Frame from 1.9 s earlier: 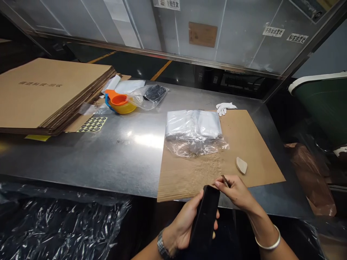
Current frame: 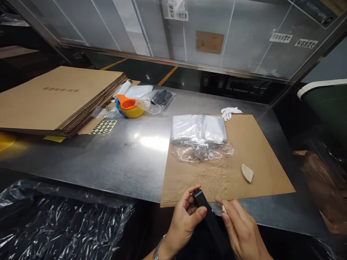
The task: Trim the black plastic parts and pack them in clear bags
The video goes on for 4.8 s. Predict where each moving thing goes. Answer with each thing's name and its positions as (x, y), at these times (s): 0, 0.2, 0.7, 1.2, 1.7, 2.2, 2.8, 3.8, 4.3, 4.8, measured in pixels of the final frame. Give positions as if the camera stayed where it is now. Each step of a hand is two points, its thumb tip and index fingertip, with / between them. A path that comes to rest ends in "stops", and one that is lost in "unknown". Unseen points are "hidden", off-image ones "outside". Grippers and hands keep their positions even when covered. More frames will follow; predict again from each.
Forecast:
black plastic housing: (210, 220) (211, 221) (210, 223) (210, 224) (210, 224) (210, 224) (210, 224) (212, 226) (214, 228) (210, 209)
utility knife: (223, 210) (219, 210) (218, 212) (221, 213) (220, 215) (219, 215) (220, 210) (218, 209) (217, 197) (218, 177)
left hand: (206, 207)/(201, 188) (206, 208)/(200, 191) (205, 210)/(198, 192) (207, 211)/(199, 193) (206, 212)/(198, 193) (207, 211)/(198, 193) (206, 210)/(199, 193) (208, 213)/(200, 195) (210, 220)/(204, 198) (199, 196)/(196, 192)
right hand: (226, 216)/(217, 204) (222, 216)/(215, 207) (222, 219)/(216, 210) (225, 219)/(217, 208) (225, 222)/(217, 210) (223, 223)/(217, 209) (224, 216)/(216, 206) (222, 212)/(214, 204) (208, 201)/(208, 205) (219, 180)/(217, 178)

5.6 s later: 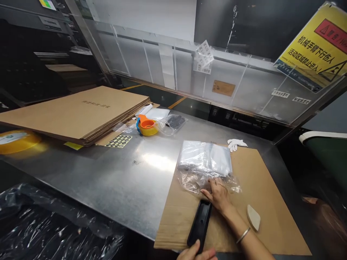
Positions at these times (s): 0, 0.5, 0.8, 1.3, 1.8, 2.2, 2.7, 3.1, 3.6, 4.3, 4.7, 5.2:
small clear plastic bag: hidden hidden hidden hidden hidden (210, 187) (229, 211) (214, 233) (221, 245) (205, 222) (191, 226) (185, 218)
right hand: (203, 188)/(208, 182) (203, 183)/(206, 185) (205, 187)/(207, 191) (219, 182)/(218, 181) (212, 187)/(212, 180) (211, 186)/(211, 192) (237, 207)/(232, 211) (225, 221)/(223, 224) (217, 215)/(217, 225) (220, 224)/(222, 212) (199, 219)/(195, 225) (216, 232)/(217, 238)

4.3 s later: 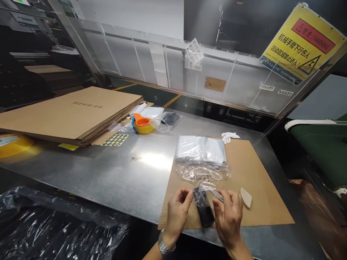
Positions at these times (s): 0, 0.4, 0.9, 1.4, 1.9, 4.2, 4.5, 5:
black plastic housing: (203, 207) (203, 207) (204, 210) (203, 247) (204, 244) hidden hidden hidden
small clear plastic bag: (202, 201) (190, 206) (184, 201) (197, 199) (197, 210) hidden hidden hidden
left hand: (193, 192)/(191, 196) (187, 203)/(187, 195) (175, 203)/(177, 203) (192, 210)/(192, 215) (197, 226)/(200, 230) outside unknown
right hand: (214, 199)/(216, 191) (197, 200)/(194, 205) (213, 212)/(214, 216) (209, 248)/(203, 258) (210, 237)/(206, 229) unknown

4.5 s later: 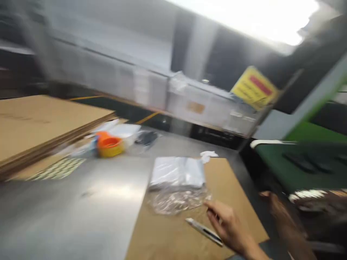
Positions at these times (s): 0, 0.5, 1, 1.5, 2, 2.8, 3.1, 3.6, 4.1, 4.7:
black plastic housing: hidden (298, 161) (265, 195) outside outside outside outside outside (190, 258) (180, 251)
beige wedge-shaped buffing pad: (230, 221) (230, 221) (230, 221) outside (205, 251) outside outside outside (218, 238) (228, 217)
right hand: (213, 214)/(206, 203) (297, 159)/(299, 158) (213, 243)/(209, 225) outside/(208, 240) outside/(201, 236) outside/(197, 253) outside/(200, 246) outside (221, 248)/(219, 230) (206, 228)/(205, 229)

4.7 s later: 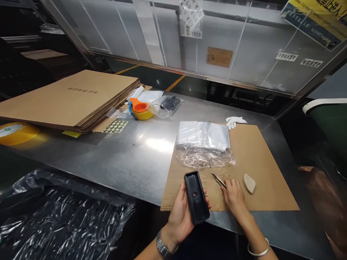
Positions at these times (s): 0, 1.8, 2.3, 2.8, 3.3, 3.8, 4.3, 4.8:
utility knife: (222, 183) hidden (196, 228) (201, 224) (213, 216) (211, 221) stops
black plastic housing: (196, 197) (182, 192) (175, 195) (179, 194) (185, 196) (185, 196) (186, 196) (188, 198)
left hand: (188, 182)/(203, 188) (169, 182)/(189, 183) (157, 192)/(165, 173) (163, 190)/(173, 175) (175, 181)/(192, 185) (174, 182)/(192, 186) (175, 182)/(194, 187) (178, 181)/(196, 188)

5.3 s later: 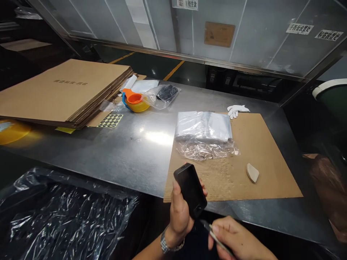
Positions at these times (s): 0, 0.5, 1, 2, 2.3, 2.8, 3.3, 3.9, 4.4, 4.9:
utility knife: (217, 238) (235, 180) (244, 184) stops
black plastic housing: (190, 191) (200, 190) (209, 202) (211, 216) (204, 207) (210, 217) (211, 189) (208, 184) stops
small clear plastic bag: hidden hidden hidden hidden hidden hidden hidden (208, 149) (212, 169) (216, 185)
left hand: (177, 178)/(193, 170) (193, 174)/(207, 181) (205, 182)/(216, 193) (207, 190)/(223, 213) (197, 185)/(215, 197) (205, 190)/(222, 208) (212, 175)/(213, 173) (198, 164)/(198, 156) (209, 162)/(212, 164) (209, 191)/(211, 198)
right hand: (211, 226)/(210, 250) (235, 180)/(231, 180) (205, 226)/(206, 217) (226, 192)/(222, 184) (211, 222)/(209, 199) (217, 187)/(216, 195) (223, 160)/(219, 159) (213, 152)/(211, 157) (222, 161)/(215, 167) (224, 171)/(220, 174)

